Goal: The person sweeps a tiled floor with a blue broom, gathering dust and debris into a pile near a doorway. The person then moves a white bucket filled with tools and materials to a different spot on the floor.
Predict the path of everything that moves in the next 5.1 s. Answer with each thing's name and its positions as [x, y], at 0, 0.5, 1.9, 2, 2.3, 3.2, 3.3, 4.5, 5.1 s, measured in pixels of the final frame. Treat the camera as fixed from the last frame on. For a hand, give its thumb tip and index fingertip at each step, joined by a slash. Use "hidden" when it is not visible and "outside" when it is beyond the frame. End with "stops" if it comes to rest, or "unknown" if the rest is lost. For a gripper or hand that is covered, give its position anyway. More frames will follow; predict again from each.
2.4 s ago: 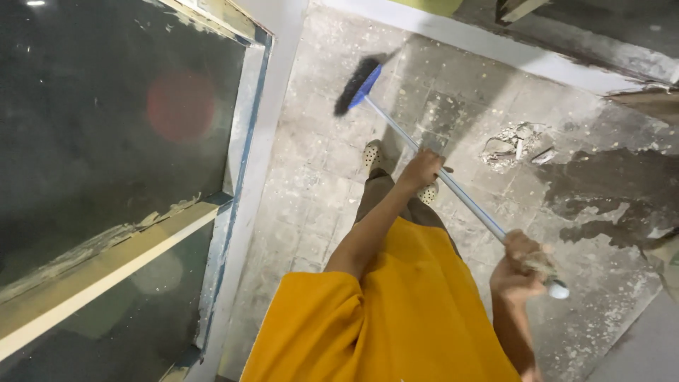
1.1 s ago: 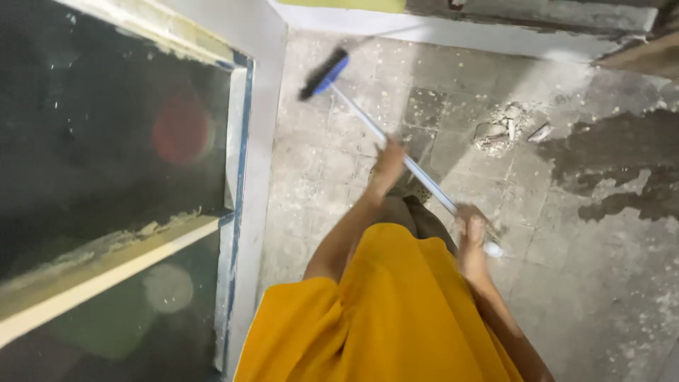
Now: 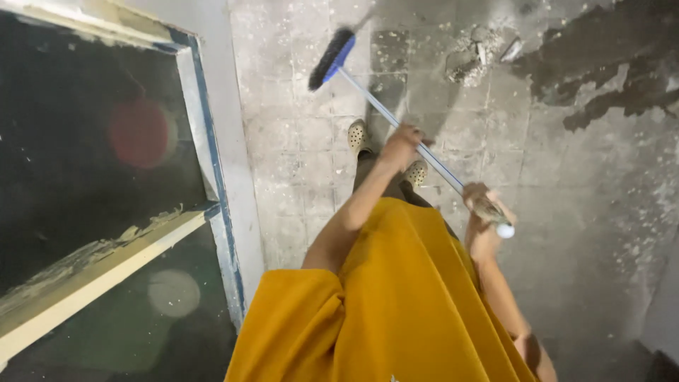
blue broom with black bristles: [389, 117] [383, 137] [422, 196] [443, 198] [432, 197] [475, 183] [481, 182] [474, 206] [481, 167]
left hand: [419, 152]/[423, 141] [405, 156]/[408, 153] [453, 197]/[450, 194] [471, 205]/[474, 198] [455, 201]/[456, 192] [501, 191]/[504, 182] [500, 191]/[504, 180] [503, 195]/[508, 187] [504, 151]/[504, 146]
right hand: [489, 201]/[472, 205] [455, 209]/[453, 200] [543, 296]/[522, 270] [582, 299]/[560, 279] [590, 282]/[563, 272] [643, 303]/[617, 288] [666, 304]/[639, 285] outside/[677, 277] outside/[678, 183]

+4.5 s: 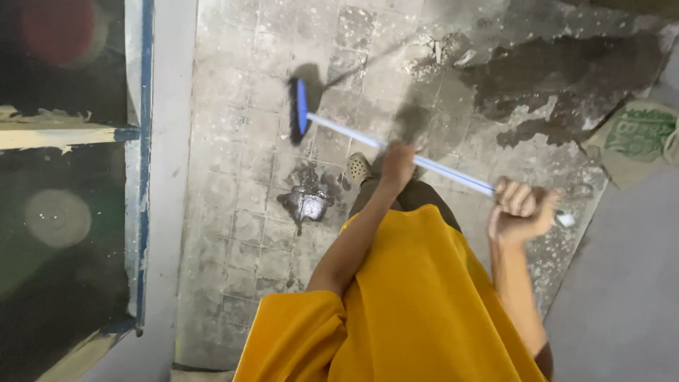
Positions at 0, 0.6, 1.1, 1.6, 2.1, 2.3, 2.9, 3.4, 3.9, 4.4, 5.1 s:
blue broom with black bristles: [376, 144] [393, 114] [450, 93] [413, 95] [523, 51] [526, 51] [489, 48] [527, 57] [486, 79] [539, 72] [402, 157]
left hand: [412, 154]/[418, 147] [425, 119]/[426, 115] [470, 105]/[474, 94] [438, 115]/[432, 105] [548, 87]/[548, 75] [538, 80]/[532, 77] [497, 82]/[502, 74] [544, 95]/[543, 88] [502, 98]/[503, 89] [555, 91]/[549, 88] [428, 143]/[429, 141]
right hand: [549, 192]/[524, 216] [542, 123]/[539, 127] outside/[672, 114] [559, 120]/[557, 132] outside outside outside outside outside/[677, 113] outside [617, 152]/[618, 166]

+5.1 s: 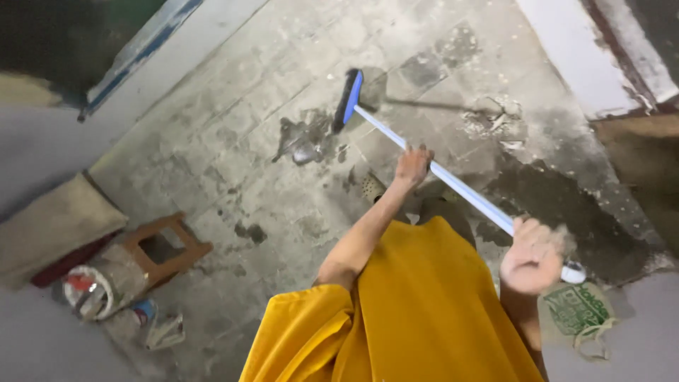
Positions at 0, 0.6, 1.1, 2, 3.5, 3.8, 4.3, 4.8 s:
blue broom with black bristles: [399, 140] [312, 73] [259, 6] outside outside outside [322, 21] [305, 18]
left hand: [427, 158]/[429, 158] [367, 96]/[358, 97] [299, 46]/[300, 43] [313, 55]/[319, 53] [306, 40]/[300, 15] [312, 44]/[317, 36] [358, 91]/[361, 85] [333, 69]/[337, 53]
right hand: [546, 244]/[537, 257] [442, 109]/[432, 138] [349, 54]/[351, 65] [306, 35]/[305, 60] [284, 20]/[288, 27] outside/[277, 23] [351, 73]/[346, 101] [340, 61]/[341, 76]

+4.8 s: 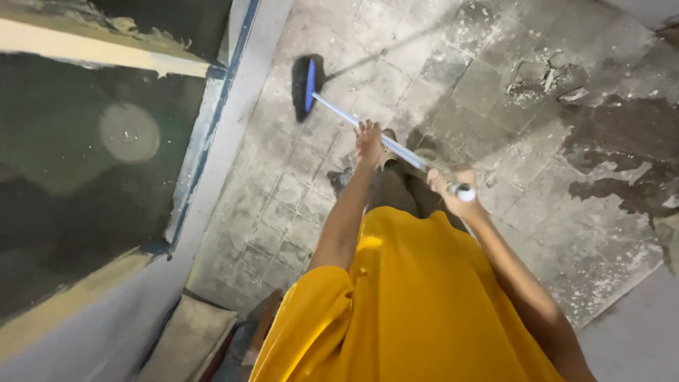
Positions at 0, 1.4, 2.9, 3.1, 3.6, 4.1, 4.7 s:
blue broom with black bristles: [352, 121] [386, 135] [491, 144] [538, 146] [516, 137] [519, 145] [598, 154]
left hand: [381, 137]/[378, 120] [417, 147]/[416, 138] [513, 158]/[520, 148] [574, 165]/[575, 150] [533, 142]/[520, 140] [535, 157]/[545, 143] [634, 154]/[617, 145]
right hand: [436, 174]/[437, 182] [488, 192]/[490, 193] [649, 207]/[639, 208] outside outside outside outside

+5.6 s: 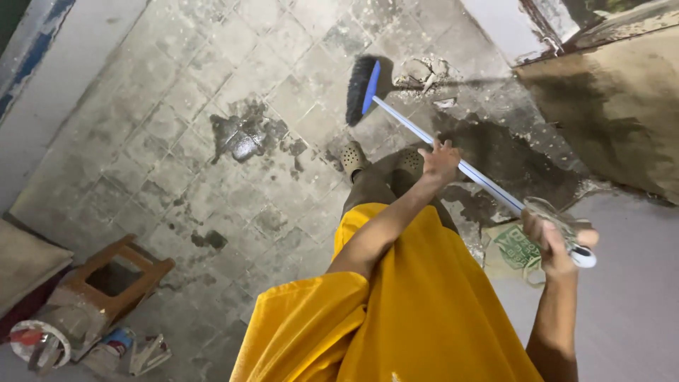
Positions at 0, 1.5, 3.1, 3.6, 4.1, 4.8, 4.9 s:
blue broom with black bristles: [424, 137] [445, 161] [402, 130] [323, 55] outside [302, 21] [294, 9]
left hand: [459, 159]/[459, 152] [468, 173]/[470, 166] [434, 143]/[441, 134] [366, 78]/[368, 73] [291, 38]/[288, 18] [349, 79]/[349, 81] [342, 73]/[343, 73]
right hand: [549, 227]/[541, 238] [594, 216]/[589, 226] [523, 194]/[531, 195] [461, 132]/[454, 150] [277, 18]/[280, 19] [359, 104]/[358, 111] [365, 105]/[358, 115]

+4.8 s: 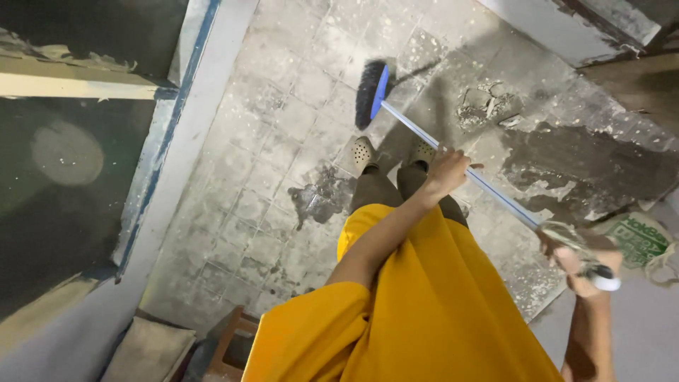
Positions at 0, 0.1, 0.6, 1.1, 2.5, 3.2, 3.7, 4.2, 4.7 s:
blue broom with black bristles: [430, 140] [427, 138] [365, 121] [471, 135] [566, 155] [515, 151] [609, 164] [609, 154] [573, 116]
left hand: [469, 165]/[466, 164] [467, 167]/[465, 164] [399, 128]/[398, 129] [490, 157]/[493, 152] [552, 182]/[561, 172] [507, 161]/[509, 156] [589, 190]/[591, 183] [582, 178]/[581, 175] [542, 146]/[547, 142]
right hand: [562, 243]/[551, 241] [585, 256]/[566, 255] [487, 181]/[478, 203] [633, 225]/[614, 235] outside [661, 228]/[661, 224] outside outside outside

